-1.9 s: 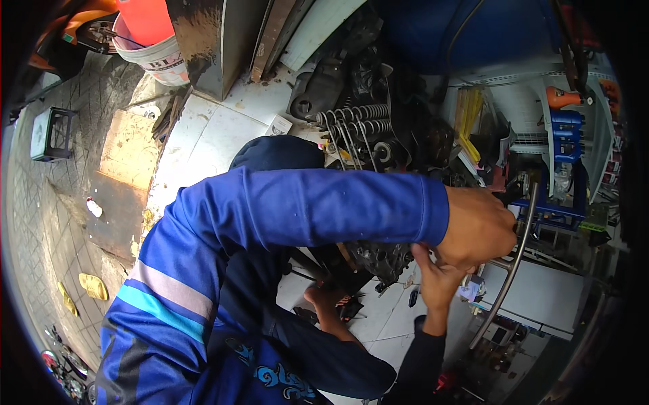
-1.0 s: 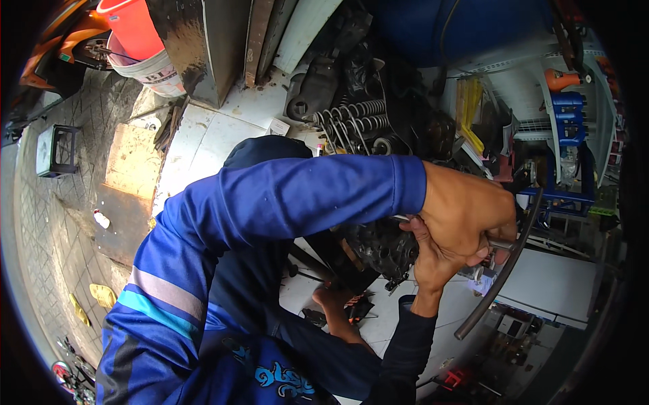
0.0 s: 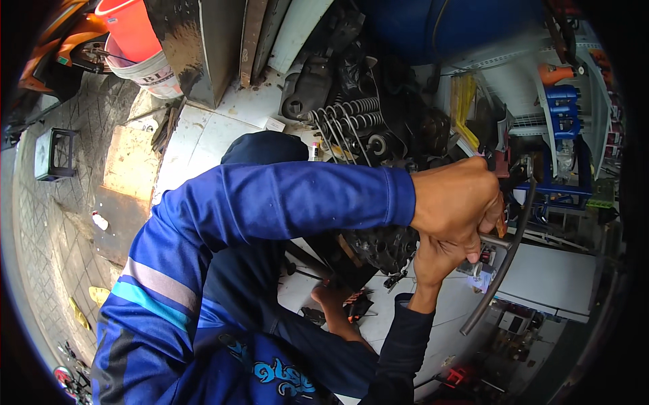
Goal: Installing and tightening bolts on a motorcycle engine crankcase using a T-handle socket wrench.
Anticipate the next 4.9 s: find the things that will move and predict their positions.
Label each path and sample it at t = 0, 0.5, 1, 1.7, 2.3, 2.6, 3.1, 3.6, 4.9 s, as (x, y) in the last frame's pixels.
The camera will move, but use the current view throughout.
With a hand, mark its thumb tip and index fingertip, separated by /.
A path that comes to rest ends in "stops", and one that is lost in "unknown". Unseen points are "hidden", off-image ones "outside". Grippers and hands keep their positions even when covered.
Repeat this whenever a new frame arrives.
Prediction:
steel T-handle socket wrench: (500, 243) (495, 243) (496, 236) (498, 227) (494, 179) (485, 195) (471, 219) hidden (535, 161)
left hand: (476, 252)/(482, 232) (471, 241)/(486, 240) (473, 241)/(482, 226) (475, 235)/(488, 225) (485, 209)/(483, 200) (477, 248)/(482, 240) (418, 199)/(417, 196) (375, 128)/(385, 137) (474, 198)/(490, 169)
right hand: (417, 226)/(433, 215) (417, 223)/(422, 209) (415, 215)/(425, 206) (517, 276)/(522, 216) (459, 299)/(485, 262) (552, 276)/(531, 170) (543, 301)/(547, 275) (516, 317)/(503, 279) (518, 233)/(516, 229)

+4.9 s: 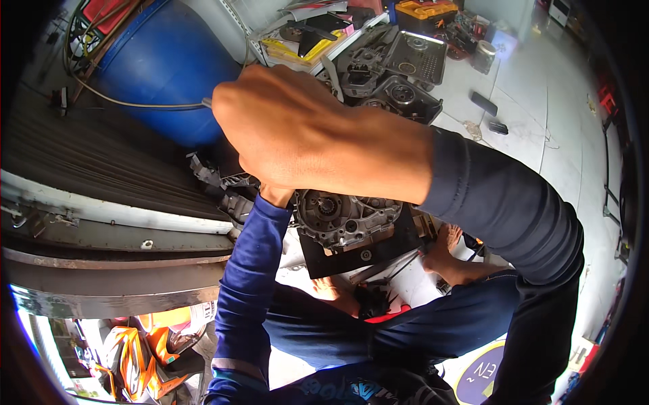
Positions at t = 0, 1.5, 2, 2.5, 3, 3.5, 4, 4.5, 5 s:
steel T-handle socket wrench: (207, 102) (234, 137) (201, 116) (235, 273) (258, 315) (251, 157) (263, 154) (267, 172) (362, 157)
left hand: (296, 131)/(269, 107) (284, 108)/(286, 109) (281, 113)/(295, 128) (305, 252)/(292, 229) (312, 240)/(305, 224) (295, 262)/(289, 245) (292, 262)/(286, 244) (360, 165)/(356, 149) (385, 131)/(388, 138)
right hand: (262, 138)/(264, 135) (267, 122)/(265, 113) (235, 112)/(251, 109) (261, 262)/(262, 260) (253, 277)/(254, 263) (242, 258)/(263, 251) (249, 262)/(262, 248) (402, 202)/(413, 180) (382, 121)/(392, 116)

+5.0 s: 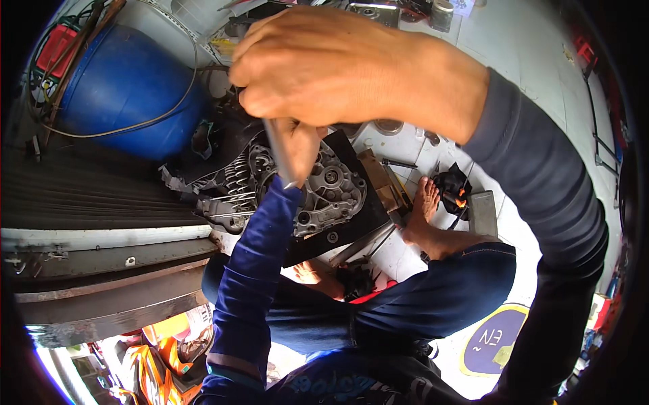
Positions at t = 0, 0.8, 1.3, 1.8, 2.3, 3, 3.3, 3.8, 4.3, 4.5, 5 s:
steel T-handle socket wrench: (277, 142) (294, 67) (308, 54) (289, 67) (345, 65) (310, 80) (313, 86) (300, 104) (334, 128) (336, 136) (340, 139)
left hand: (313, 107)/(318, 114) (316, 46)/(320, 66) (325, 52)/(321, 71) (329, 63)/(330, 72) (362, 87)/(352, 102) (346, 89)/(342, 113) (353, 103)/(347, 123) (338, 104)/(341, 116) (372, 126)/(371, 139) (370, 129)/(367, 146) (370, 136)/(369, 147)
right hand: (262, 103)/(273, 94) outside (302, 6)/(253, 8) (293, 35)/(239, 56) outside (300, 65)/(282, 57) (273, 61)/(278, 59) (265, 87)/(276, 76) (332, 116)/(315, 105) (338, 125)/(316, 109) (360, 142)/(318, 115)

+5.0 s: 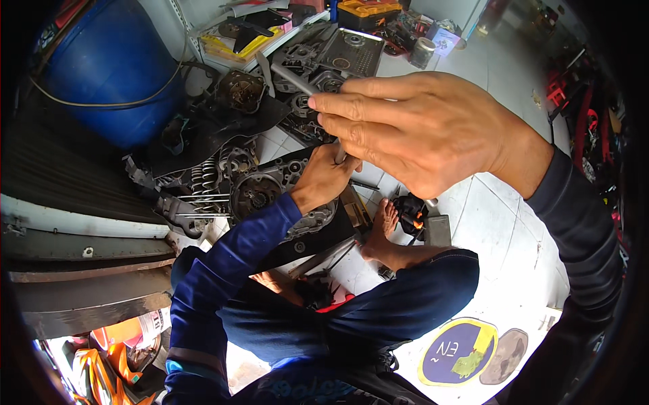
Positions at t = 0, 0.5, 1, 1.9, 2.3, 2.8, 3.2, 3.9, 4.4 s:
steel T-handle socket wrench: (342, 150) (343, 122) (331, 118) (327, 182) (300, 153) (350, 131) (349, 127) (360, 129) (362, 141)
left hand: (359, 152)/(355, 163) (371, 137)/(358, 158) (366, 121)/(356, 150) (353, 152)/(355, 137) (354, 162)/(359, 144) (373, 133)/(365, 154) (377, 133)/(360, 160) (379, 137)/(371, 150) (374, 153)/(370, 166)
right hand: (376, 152)/(349, 123) (415, 56)/(422, 23) (415, 60)/(392, 28) (348, 138)/(305, 131) (356, 152)/(308, 143) (355, 105)/(439, 80) (407, 76)/(404, 54) (356, 106)/(390, 121) (351, 128)/(340, 94)

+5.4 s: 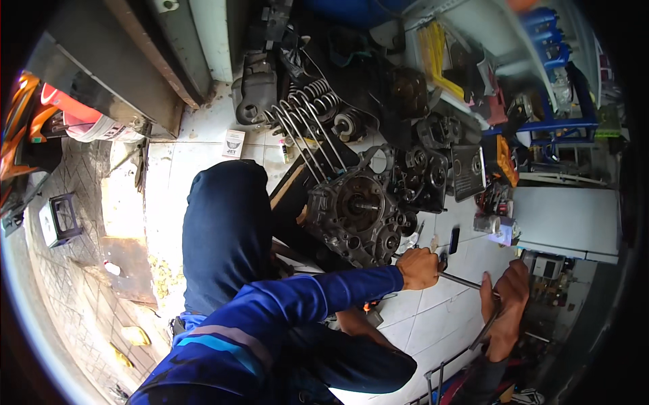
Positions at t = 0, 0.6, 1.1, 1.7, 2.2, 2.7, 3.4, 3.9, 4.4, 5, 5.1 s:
steel T-handle socket wrench: (461, 281) (451, 247) (455, 232) (497, 208) (492, 263) (486, 257) (477, 271) (483, 251) (470, 283) (471, 248) (472, 253)
left hand: (441, 270)/(428, 272) (420, 214)/(407, 219) (440, 226)/(433, 222) (482, 210)/(473, 206) (474, 247)/(474, 235) (464, 253)/(464, 242) (459, 251)/(465, 239) (450, 244)/(452, 233) (465, 248)/(443, 250) (450, 232)/(438, 231) (445, 242)/(450, 227)
right hand: (497, 281)/(500, 294) (505, 267)/(505, 272) (489, 251)/(485, 240) (515, 365)/(515, 275) (465, 303)/(496, 238) (455, 373)/(479, 311) (468, 383)/(493, 265) (468, 380)/(484, 309) (465, 377)/(494, 276) (465, 345)/(484, 275) (482, 326)/(497, 247)

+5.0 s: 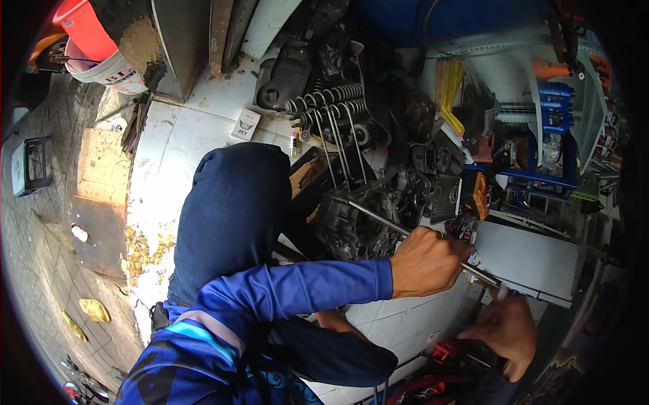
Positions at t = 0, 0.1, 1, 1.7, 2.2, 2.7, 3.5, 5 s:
steel T-handle socket wrench: (475, 272) (473, 276) (475, 285) (471, 294) (478, 268) (450, 227) (429, 111) (474, 147)
left hand: (461, 258)/(450, 256) (454, 265)/(459, 254) (453, 273)/(456, 265) (452, 270)/(459, 259) (451, 257)/(452, 249) (345, 208)/(353, 199) (317, 180)/(324, 166) (345, 184)/(346, 177)
right hand: (461, 345)/(476, 293) (479, 329)/(489, 275) (495, 287)/(503, 250) (510, 294)/(512, 264) (531, 273)/(528, 249) (518, 244)/(519, 232) (492, 222)/(491, 211) (500, 227)/(486, 210)

